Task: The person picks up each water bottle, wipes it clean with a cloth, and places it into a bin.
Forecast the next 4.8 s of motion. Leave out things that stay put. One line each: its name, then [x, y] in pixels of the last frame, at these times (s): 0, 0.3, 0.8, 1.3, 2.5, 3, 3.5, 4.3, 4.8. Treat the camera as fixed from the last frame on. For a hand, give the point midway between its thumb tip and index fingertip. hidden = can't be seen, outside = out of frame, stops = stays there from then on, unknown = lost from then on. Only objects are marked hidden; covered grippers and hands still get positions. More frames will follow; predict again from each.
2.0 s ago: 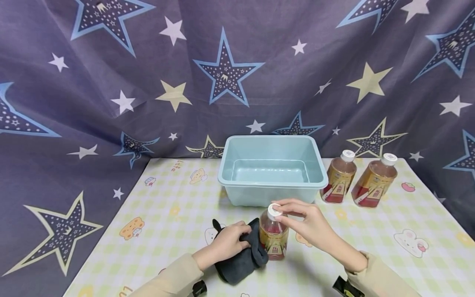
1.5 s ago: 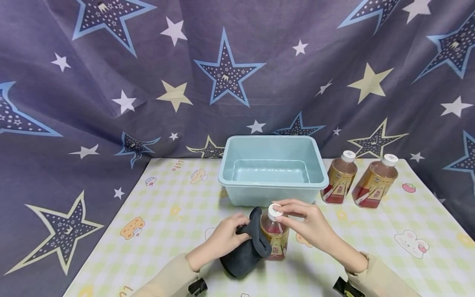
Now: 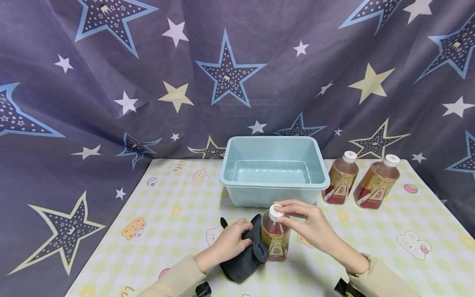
dark grey cloth: [244, 256] [244, 259] [244, 258] [246, 248] [245, 252] [243, 258] [243, 258] [236, 252] [234, 250]
left hand: [247, 236] [247, 240] [246, 237] [247, 228] [246, 233] [246, 239] [246, 239] [235, 234] [232, 233]

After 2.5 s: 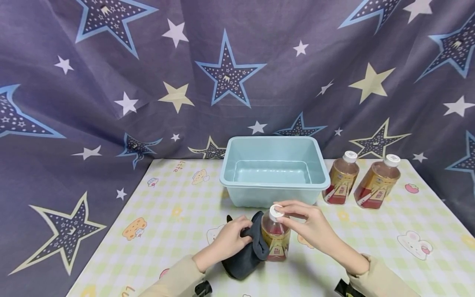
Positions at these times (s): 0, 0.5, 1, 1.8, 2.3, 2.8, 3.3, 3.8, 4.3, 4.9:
dark grey cloth: [246, 252] [244, 258] [243, 258] [236, 252] [234, 251] [234, 252] [235, 251] [236, 249] [244, 244] [248, 244]
left hand: [247, 233] [247, 239] [246, 239] [235, 234] [232, 233] [232, 234] [232, 233] [233, 231] [241, 227] [245, 228]

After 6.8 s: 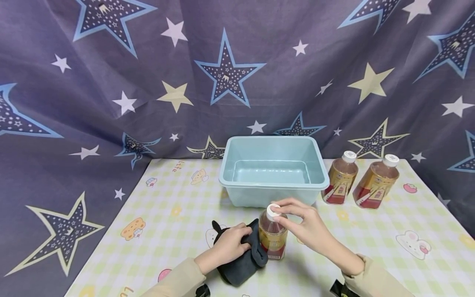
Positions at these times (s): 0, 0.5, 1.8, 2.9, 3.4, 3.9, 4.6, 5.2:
dark grey cloth: [243, 259] [245, 254] [247, 250] [243, 259] [245, 252] [247, 246] [248, 249] [244, 256]
left hand: [245, 240] [245, 235] [245, 231] [245, 239] [246, 233] [246, 227] [246, 231] [245, 237]

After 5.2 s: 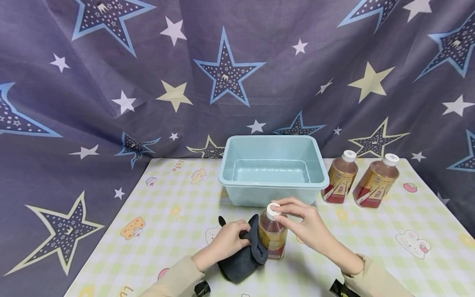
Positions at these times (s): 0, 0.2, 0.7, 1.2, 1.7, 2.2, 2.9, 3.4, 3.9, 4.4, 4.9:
dark grey cloth: [243, 256] [243, 257] [242, 258] [237, 257] [231, 258] [228, 259] stops
tea bottle with white cap: [273, 233] [273, 234] [274, 233] [273, 233] [272, 222] [271, 195] [263, 155] [257, 143] [248, 152] [247, 164] [246, 170]
left hand: [245, 237] [244, 239] [244, 239] [238, 240] [232, 242] stops
right hand: [268, 213] [268, 213] [268, 213] [267, 212] [266, 198] [267, 169] [257, 122] [250, 112] [240, 126] [238, 143] [238, 155]

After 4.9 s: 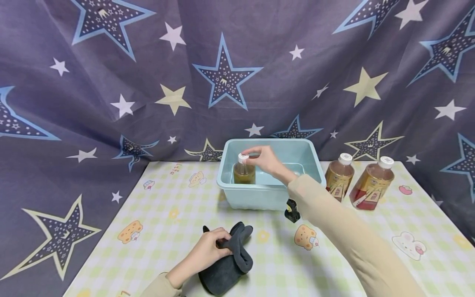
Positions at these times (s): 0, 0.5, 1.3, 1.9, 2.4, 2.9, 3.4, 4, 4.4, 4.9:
right hand: [237, 158] [237, 159] [252, 157] [290, 152] [316, 148] [330, 151] [334, 154] [334, 158] [336, 158] [343, 163]

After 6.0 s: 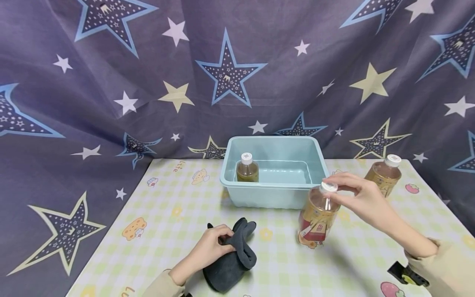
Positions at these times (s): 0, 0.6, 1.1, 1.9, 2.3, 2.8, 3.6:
dark grey cloth: [231, 260] [232, 259] [233, 257] [244, 246] [250, 240] [256, 241] [254, 251]
tea bottle with white cap: [318, 215] [287, 226] [280, 232] stops
left hand: [232, 243] [233, 241] [234, 238] [242, 228] [247, 222] [253, 222] [252, 231]
right hand: [319, 188] [283, 202] [274, 211] stops

